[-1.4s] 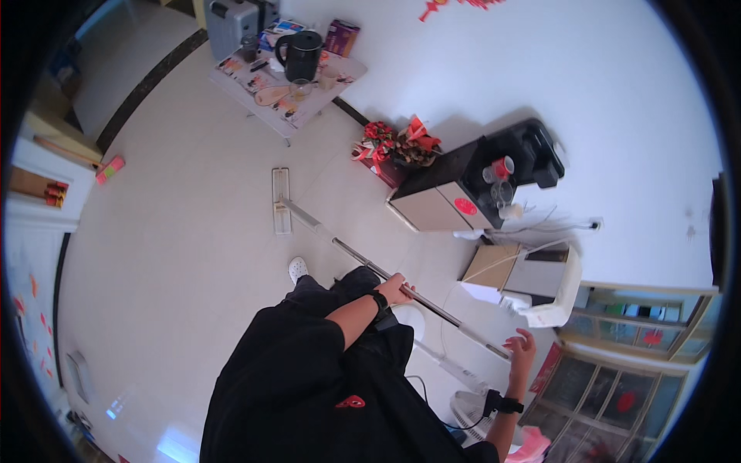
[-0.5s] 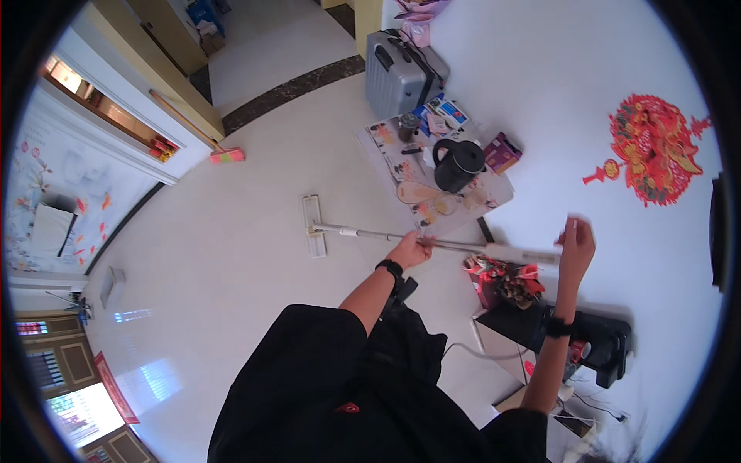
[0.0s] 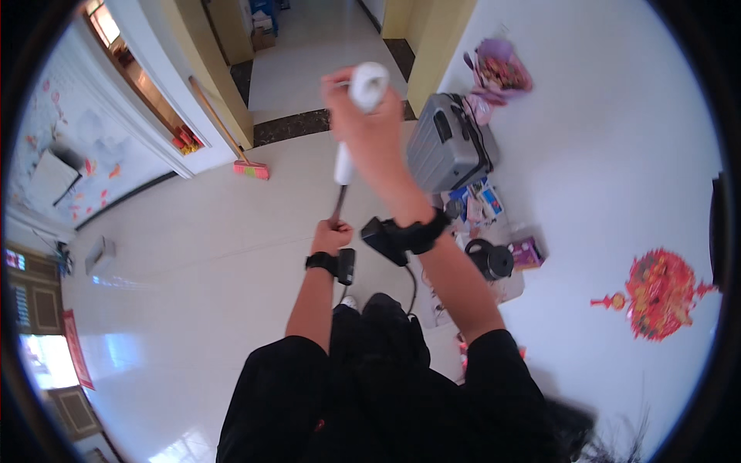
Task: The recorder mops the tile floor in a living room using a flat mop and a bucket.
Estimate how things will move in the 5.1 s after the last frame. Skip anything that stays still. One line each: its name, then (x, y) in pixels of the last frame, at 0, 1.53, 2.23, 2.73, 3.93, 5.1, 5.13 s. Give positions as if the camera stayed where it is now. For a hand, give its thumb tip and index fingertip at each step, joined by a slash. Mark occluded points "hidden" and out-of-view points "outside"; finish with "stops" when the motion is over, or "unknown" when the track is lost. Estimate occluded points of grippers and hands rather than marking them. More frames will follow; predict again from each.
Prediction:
white long-handled flat mop: (337, 211) (225, 167) (205, 224) (132, 248) (82, 316) (83, 337) (84, 337)
left hand: (344, 226)/(345, 226) (254, 177)/(256, 176) (227, 209)/(231, 213) (142, 226)/(149, 221) (85, 282)/(92, 291) (82, 310)/(84, 311) (82, 309)/(85, 311)
right hand: (338, 91)/(336, 91) (309, 11)/(315, 13) (296, 98)/(305, 98) (155, 164)/(165, 169) (81, 283)/(82, 280) (63, 300)/(66, 295) (64, 301)/(66, 295)

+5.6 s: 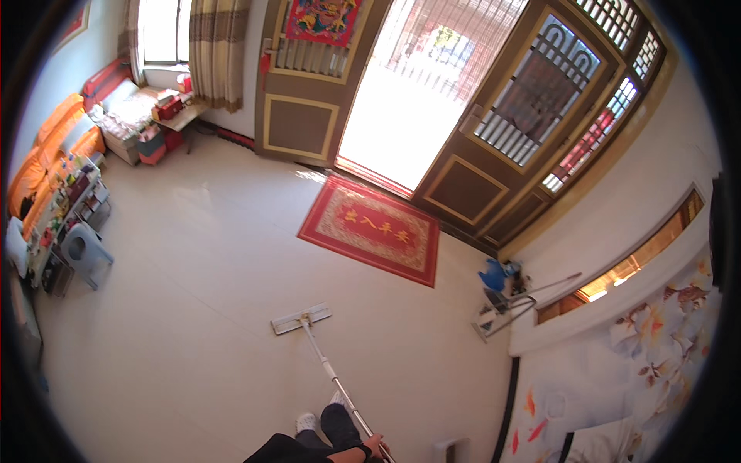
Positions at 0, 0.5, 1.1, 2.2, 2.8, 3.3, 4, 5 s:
white long-handled flat mop: (350, 402) (321, 303) (316, 258) (283, 181) (296, 247) (295, 236) (295, 173) (267, 198)
left hand: (380, 432)/(386, 443) (318, 329)/(323, 332) (340, 290)/(343, 298) (300, 209)/(294, 215) (313, 291)/(306, 296) (309, 281)/(308, 285) (308, 206)/(302, 212) (280, 236)/(276, 246)
right hand: outside (367, 388)/(375, 389) (376, 333)/(380, 341) (314, 210)/(315, 216) (322, 327)/(318, 335) (329, 316)/(315, 304) (315, 195)/(306, 200) (278, 243)/(264, 248)

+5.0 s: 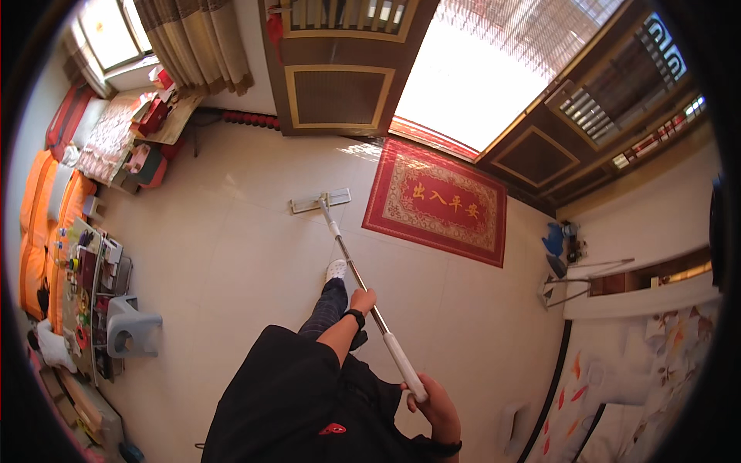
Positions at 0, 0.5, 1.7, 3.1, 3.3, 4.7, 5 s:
white long-handled flat mop: (350, 263) (338, 280) (281, 232) (263, 176) (246, 223) (288, 256) (312, 289)
left hand: (371, 289)/(366, 296) (358, 317)/(349, 320) (298, 293)/(298, 295) (257, 256)/(260, 267) (258, 256)/(263, 269) (295, 258)/(294, 255) (306, 279)/(302, 274)
right hand: (424, 376)/(405, 379) (383, 403)/(387, 399) (279, 342)/(279, 338) (254, 263)/(252, 268) (225, 320)/(224, 318) (286, 382)/(271, 378) (357, 411)/(343, 409)

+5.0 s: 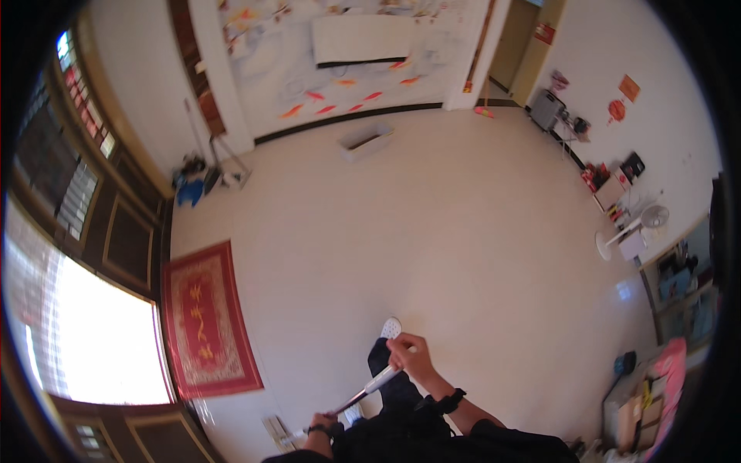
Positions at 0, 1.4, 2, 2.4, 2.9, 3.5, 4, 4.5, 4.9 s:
white long-handled flat mop: (328, 418) (360, 153) (374, 117) (365, 100) (364, 85) (378, 64) (388, 64) (407, 93) (403, 90)
left hand: (333, 414)/(332, 419) (374, 179)/(375, 178) (361, 154)/(364, 155) (348, 145)/(353, 142) (355, 115)/(358, 118) (376, 88)/(376, 90) (386, 89)/(388, 90) (420, 103)/(420, 106) (427, 83)/(430, 85)
right hand: (392, 342)/(398, 354) (476, 120)/(475, 127) (433, 70)/(434, 77) (405, 47)/(408, 52) (406, 40)/(407, 41) (412, 26)/(414, 27) (417, 27)/(422, 27) (454, 53)/(457, 53) (447, 61)/(449, 63)

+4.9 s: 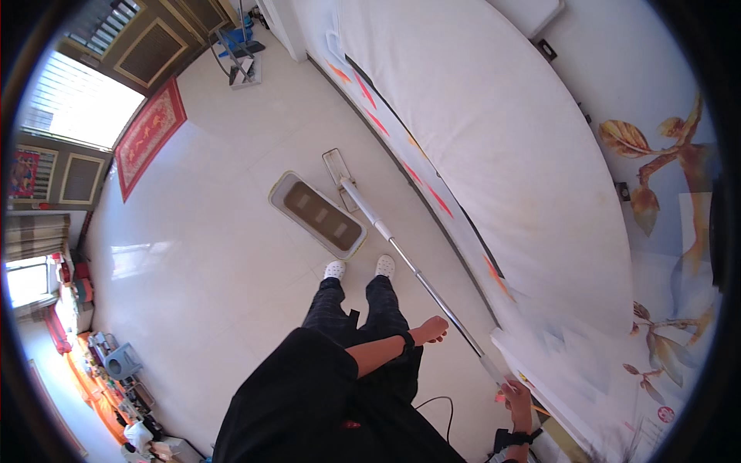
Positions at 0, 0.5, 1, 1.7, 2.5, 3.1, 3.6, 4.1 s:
white long-handled flat mop: (411, 266) (351, 191) (369, 242) (342, 199) (301, 197) (347, 246) (378, 288) (376, 311)
left hand: (448, 324)/(446, 328) (380, 248)/(383, 253) (432, 312)/(432, 305) (387, 250)/(383, 254) (364, 248)/(379, 256) (367, 250)/(368, 259) (395, 305)/(396, 312) (398, 320)/(400, 326)
right hand: (502, 385)/(502, 384) (394, 292)/(394, 286) (445, 357)/(446, 347) (398, 325)/(399, 312) (385, 344)/(385, 336) (394, 413)/(412, 393) (446, 432)/(453, 433) (462, 426)/(470, 428)

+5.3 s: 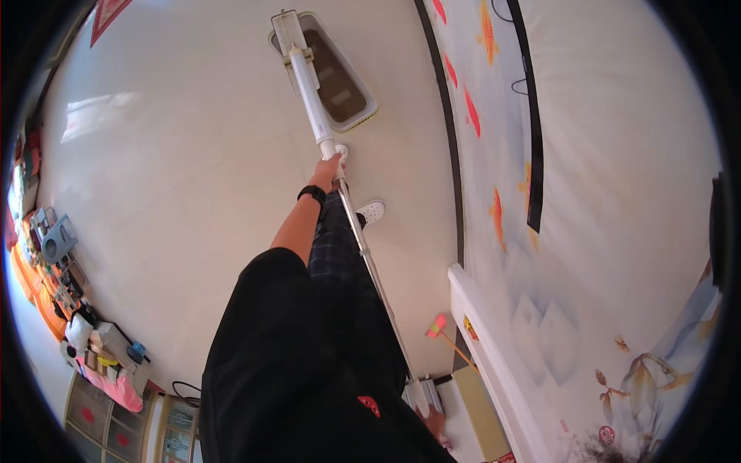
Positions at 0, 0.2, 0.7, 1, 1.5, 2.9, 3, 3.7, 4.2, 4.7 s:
white long-handled flat mop: (347, 203) (347, 211) (361, 228) (367, 236) (380, 246) (385, 235) (380, 234) (375, 231) (339, 231) (369, 244)
left hand: (339, 155)/(337, 163) (338, 151)/(337, 159) (362, 191)/(357, 199) (364, 190)/(361, 199) (364, 181)/(364, 195) (381, 190)/(376, 199) (378, 192)/(373, 201) (378, 206)/(371, 209) (348, 207)/(343, 212) (369, 219)/(369, 230)
right hand: (417, 407)/(425, 412) (420, 421)/(428, 426) (429, 416)/(437, 421) (427, 402)/(437, 407) (437, 397)/(450, 396) (452, 388)/(460, 387) (451, 387)/(459, 387) (427, 349)/(436, 349) (380, 324)/(384, 326) (428, 328)/(426, 333)

